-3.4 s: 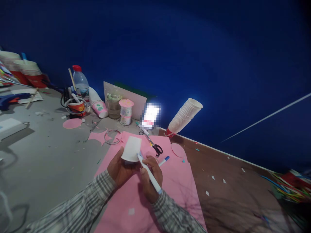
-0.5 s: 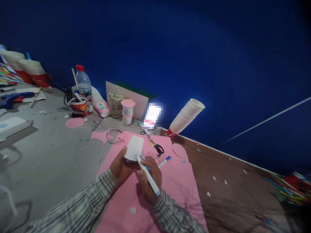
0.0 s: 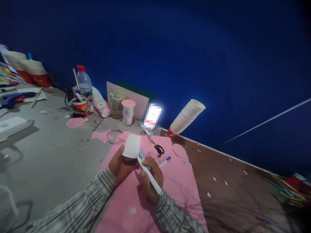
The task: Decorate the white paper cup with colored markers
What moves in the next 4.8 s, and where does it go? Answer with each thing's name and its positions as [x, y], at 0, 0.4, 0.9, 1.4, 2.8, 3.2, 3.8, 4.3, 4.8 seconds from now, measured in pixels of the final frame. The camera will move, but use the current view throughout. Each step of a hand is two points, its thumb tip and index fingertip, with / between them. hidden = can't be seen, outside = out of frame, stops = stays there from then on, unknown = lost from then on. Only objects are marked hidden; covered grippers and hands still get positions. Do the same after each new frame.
left hand: [122, 145]/[135, 147] [127, 148]/[138, 148] [121, 144]/[134, 145] [127, 148]/[138, 147] [123, 145]/[134, 144] [128, 148]/[137, 147] stops

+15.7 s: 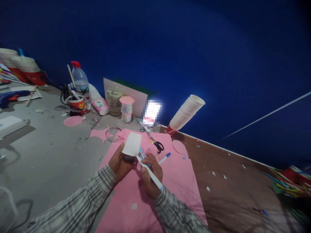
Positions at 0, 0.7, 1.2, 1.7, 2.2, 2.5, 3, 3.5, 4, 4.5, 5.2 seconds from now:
white marker with light blue end: [150, 173] [151, 172] [153, 167] [150, 173] [150, 172] [150, 173] [153, 171] [162, 166] [156, 128] [154, 127] [160, 178]
right hand: [144, 166]/[142, 162] [146, 164]/[143, 162] [147, 163]/[144, 159] [145, 165]/[142, 163] [146, 165]/[142, 162] [146, 164]/[142, 162] [147, 164]/[143, 161] [158, 158]/[156, 148] [154, 132]/[150, 127] [152, 125]/[151, 124] [153, 171]/[152, 163]

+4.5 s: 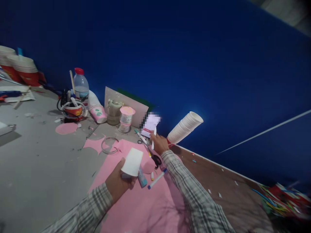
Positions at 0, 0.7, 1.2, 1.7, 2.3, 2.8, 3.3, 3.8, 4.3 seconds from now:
white paper cup: [132, 162] [133, 163] [135, 163] [135, 164] [135, 165] [136, 165] stops
white marker with light blue end: [154, 140] [162, 202] [152, 197] [152, 195] [154, 195] [157, 192] [157, 192] [158, 192] [156, 196]
left hand: [122, 158]/[137, 163] [124, 159]/[136, 164] [125, 160]/[137, 164] [125, 160]/[137, 165] [125, 160]/[138, 165] [126, 160]/[138, 166] [126, 160]/[138, 167] [127, 161]/[139, 169] [129, 162]/[137, 166]
right hand: [152, 138]/[150, 136] [153, 193]/[153, 184] [144, 192]/[143, 185] [144, 192]/[143, 185] [146, 191]/[145, 185] [149, 189]/[147, 183] [151, 187]/[149, 180] [152, 187]/[150, 180] [149, 192]/[145, 186]

